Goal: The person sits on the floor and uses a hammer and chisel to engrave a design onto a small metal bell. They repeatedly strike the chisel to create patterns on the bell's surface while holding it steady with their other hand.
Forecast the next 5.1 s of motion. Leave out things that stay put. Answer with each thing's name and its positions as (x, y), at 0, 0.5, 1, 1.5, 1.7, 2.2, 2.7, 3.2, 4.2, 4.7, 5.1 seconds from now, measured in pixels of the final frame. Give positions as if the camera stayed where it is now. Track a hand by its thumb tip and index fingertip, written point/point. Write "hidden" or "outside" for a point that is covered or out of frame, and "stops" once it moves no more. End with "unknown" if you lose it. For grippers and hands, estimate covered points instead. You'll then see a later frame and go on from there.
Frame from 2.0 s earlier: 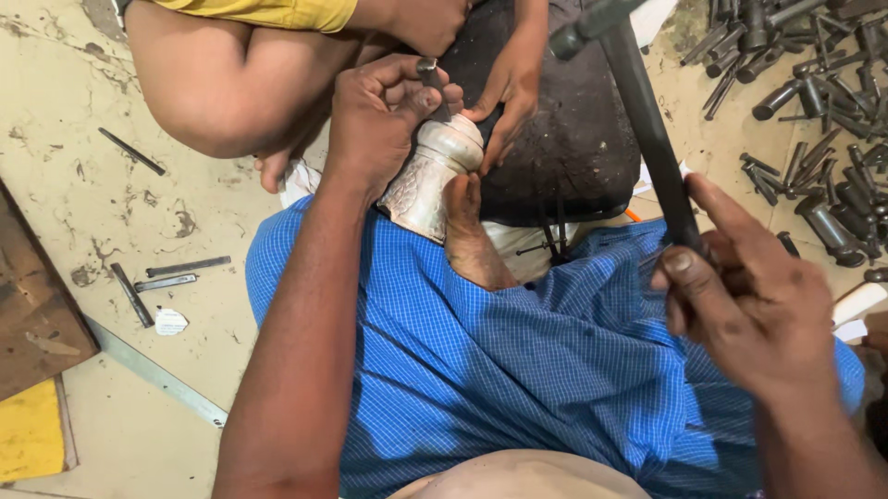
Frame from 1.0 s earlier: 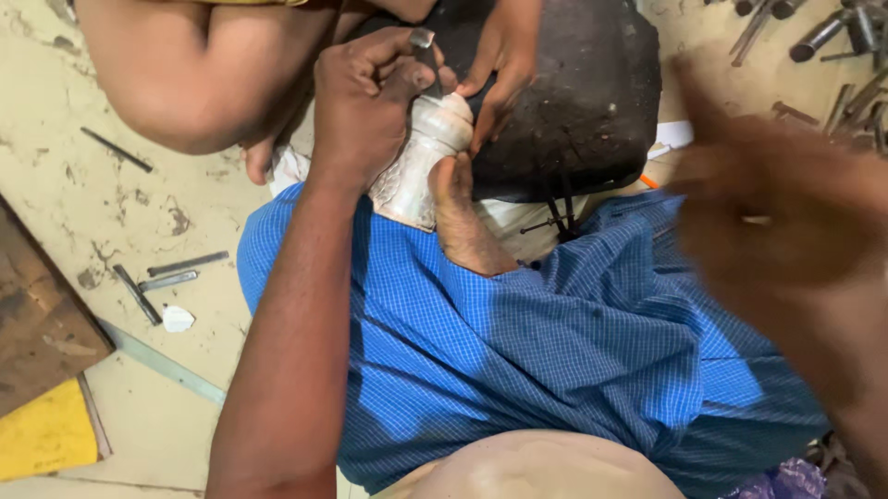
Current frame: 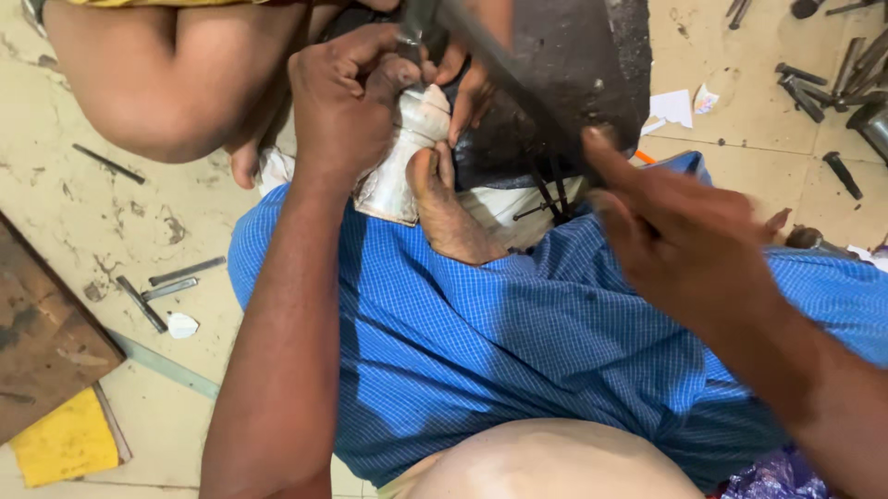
black-handled metal hammer: (524, 94) (697, 99) (552, 98) (605, 146) (652, 132) (608, 133) (634, 94) (600, 62) (713, 109) (588, 128) (668, 131)
small steel chisel: (416, 62) (427, 60) (436, 54) (448, 58) (449, 63) (432, 4) (425, 59) (434, 62) (463, 59) (475, 61) (303, 94)
left hand: (404, 58)/(420, 45) (416, 69)/(423, 46) (427, 59)/(437, 31) (435, 61)/(447, 33) (440, 74)/(449, 49) (422, 15)/(434, 2) (422, 67)/(428, 54) (431, 64)/(435, 40) (454, 68)/(462, 44) (466, 66)/(481, 41) (370, 84)/(345, 60)
right hand: (632, 189)/(630, 135) (643, 186)/(664, 137) (610, 213)/(623, 166) (601, 228)/(619, 189) (622, 226)/(656, 181) (609, 235)/(638, 185) (666, 215)/(679, 155) (633, 177)/(638, 105) (648, 199)/(678, 141) (612, 228)/(634, 177) (645, 239)/(673, 187)

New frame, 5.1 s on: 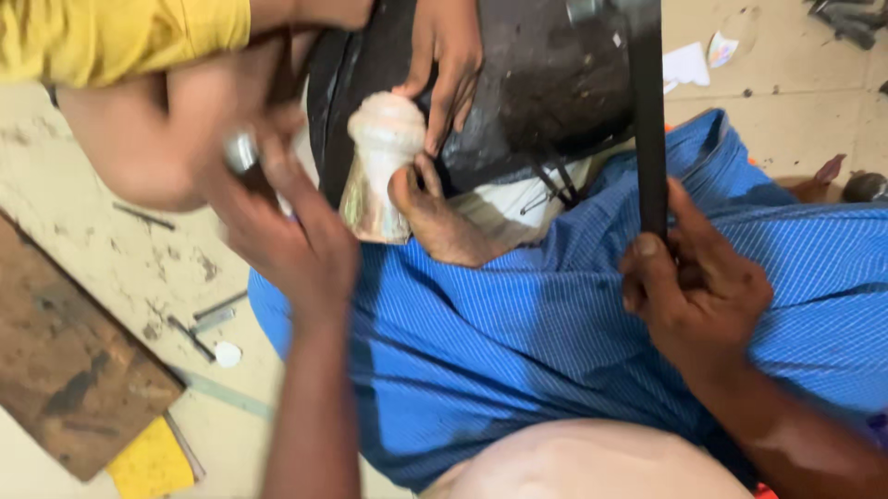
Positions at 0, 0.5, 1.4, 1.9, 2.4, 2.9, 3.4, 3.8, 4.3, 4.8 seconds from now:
black-handled metal hammer: (648, 118) (614, 131) (590, 49) (559, 43) (570, 98) (611, 118) (516, 140) (587, 156) (530, 148) (532, 151)
small steel chisel: (250, 161) (296, 160) (345, 92) (360, 100) (369, 101) (377, 97) (388, 97) (404, 95) (412, 98) (418, 85)
left hand: (310, 138)/(288, 117) (303, 145)/(308, 152) (357, 102)/(354, 91) (364, 105)/(369, 96) (366, 113)/(372, 101) (375, 105)/(382, 91) (382, 99)/(393, 76) (398, 107)/(401, 81) (406, 102)/(412, 70) (408, 112)/(416, 80)
right hand: (640, 236)/(661, 179) (627, 249)/(640, 195) (681, 202)/(687, 139) (601, 157)/(599, 137) (602, 203)/(585, 121) (612, 206)/(613, 149) (608, 231)/(610, 190) (611, 239)/(622, 210) (588, 236)/(597, 198) (579, 247)/(597, 207)

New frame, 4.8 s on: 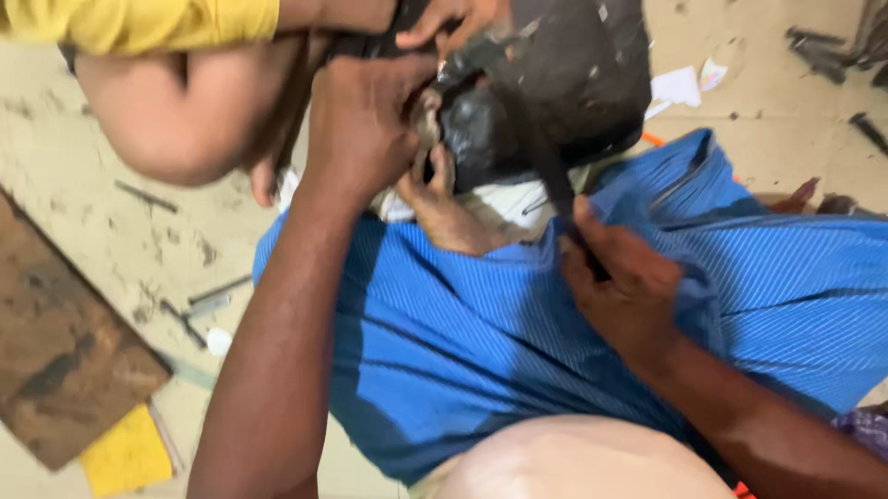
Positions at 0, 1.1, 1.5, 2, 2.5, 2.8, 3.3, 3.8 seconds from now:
black-handled metal hammer: (538, 146) (592, 72) (528, 120) (625, 138) (610, 145) (619, 153) (615, 38) (641, 13)
small steel chisel: (433, 76) (410, 77) (423, 93) (311, 122) (306, 133) (325, 98) (376, 93) (378, 94)
engraved silver metal bell: (413, 155) (413, 155) (413, 155) (389, 132) (395, 154) (398, 173) stops
left hand: (422, 102)/(432, 72) (396, 95)/(406, 71) (405, 100)/(422, 74) (324, 119)/(317, 122) (320, 138)/(309, 132) (336, 110)/(322, 88) (381, 103)/(382, 88) (386, 107)/(392, 95)
right hand: (581, 241)/(599, 200) (599, 177)/(601, 95) (600, 217)/(596, 155) (632, 229)/(640, 180) (622, 236)/(630, 189) (632, 247)/(643, 199) (700, 193)/(702, 144) (640, 156)/(626, 127)

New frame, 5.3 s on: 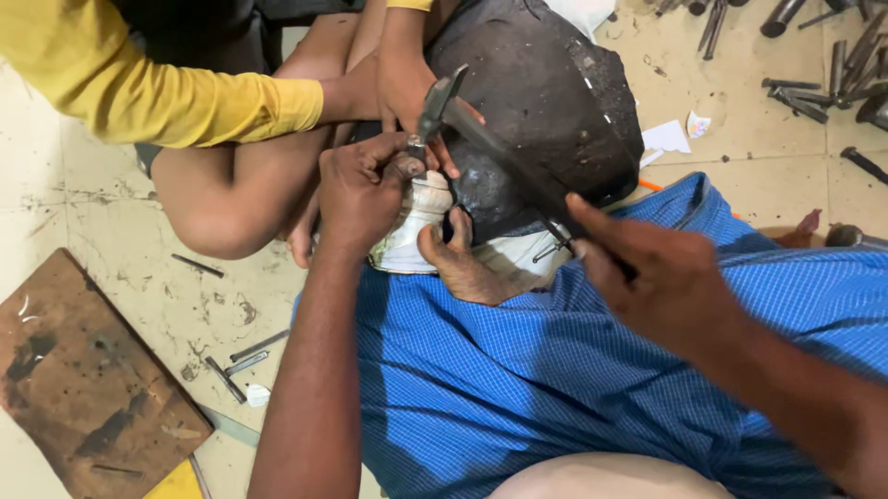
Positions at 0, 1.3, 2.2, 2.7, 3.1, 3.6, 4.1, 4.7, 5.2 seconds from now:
black-handled metal hammer: (516, 166) hidden (526, 160) (642, 149) (613, 202) (580, 190) (581, 225) (598, 221) (605, 165)
small steel chisel: (418, 155) (413, 156) (423, 155) (432, 157) (443, 166) (437, 165) (345, 239) (335, 220) (398, 161)
left hand: (408, 161)/(414, 140) (415, 168)/(421, 150) (421, 164)/(426, 141) (427, 171)/(431, 147) (431, 170)/(436, 146) (434, 175)/(440, 152) (348, 230)/(331, 220) (346, 219)/(342, 218) (405, 171)/(408, 156)
right hand: (595, 245)/(588, 192) (664, 191)/(660, 150) (605, 226)/(593, 174) (648, 232)/(664, 176) (619, 267)/(619, 228) (600, 273)/(609, 232) (606, 303)/(614, 261) (621, 308)/(630, 265) (644, 278)/(656, 229)

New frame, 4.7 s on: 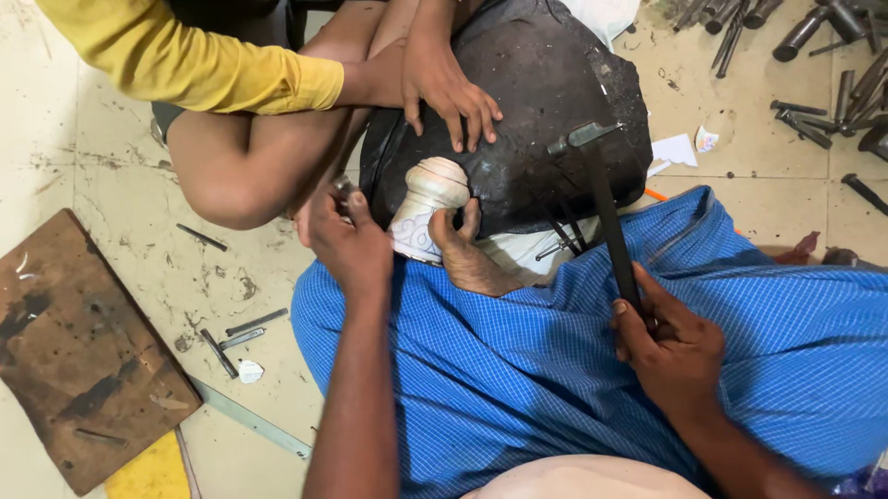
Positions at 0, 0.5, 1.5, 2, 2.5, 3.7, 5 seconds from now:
black-handled metal hammer: (608, 219) (625, 162) (565, 132) (627, 147) (599, 150) (555, 189) (713, 95)
small steel chisel: (343, 194) (413, 139) (429, 143) (433, 146) (445, 140) (457, 150) (428, 145)
left hand: (354, 194)/(350, 192) (419, 150)/(424, 135) (424, 154)/(432, 138) (426, 152)/(433, 134) (434, 146)/(441, 126) (446, 155)/(458, 129) (429, 156)/(435, 146)
right hand: (622, 307)/(635, 265) (652, 279)/(668, 231) (628, 221)/(620, 158) (630, 240)/(630, 189) (641, 244)/(649, 201) (611, 279)/(619, 242) (670, 195)/(661, 160)

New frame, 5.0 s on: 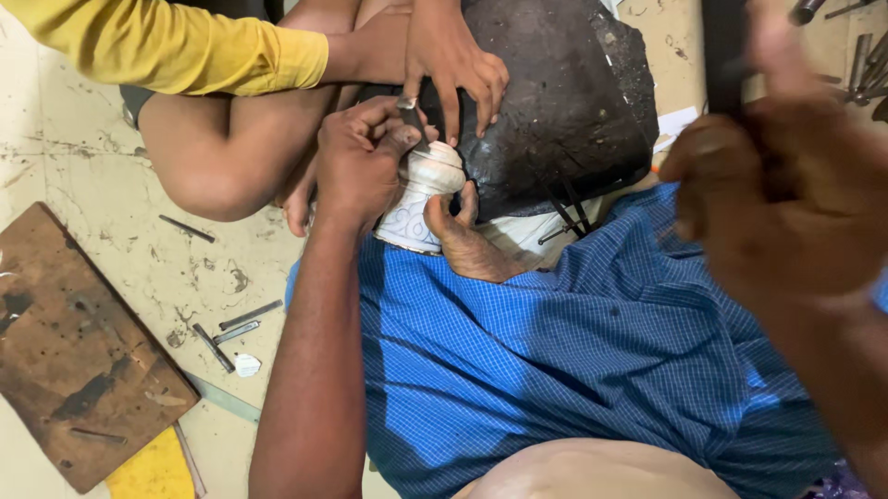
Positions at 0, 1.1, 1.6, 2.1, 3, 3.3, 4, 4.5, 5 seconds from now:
black-handled metal hammer: (723, 55) (546, 146) (642, 131) (624, 169) (641, 132) (593, 114) (650, 75) (701, 103) (589, 141)
small steel chisel: (415, 122) (441, 124) (450, 119) (367, 189) (376, 127) (413, 121) (414, 119) (424, 134) (434, 129)
engraved silver metal bell: (420, 198) (420, 198) (420, 198) (417, 167) (419, 204) stops
left hand: (417, 134)/(422, 123) (431, 131)/(441, 107) (440, 135)/(451, 111) (375, 172)/(364, 165) (378, 135)/(369, 111) (416, 135)/(420, 127) (407, 133)/(417, 124) (420, 142)/(431, 127) (422, 140)/(429, 121)
right hand: (674, 169)/(665, 131) (647, 230)/(653, 176) (644, 242)/(658, 193) (650, 260)/(654, 220) (657, 257)/(676, 195) (653, 245)/(664, 178) (658, 189)/(651, 176) (619, 241)/(628, 136) (625, 227)/(632, 160)

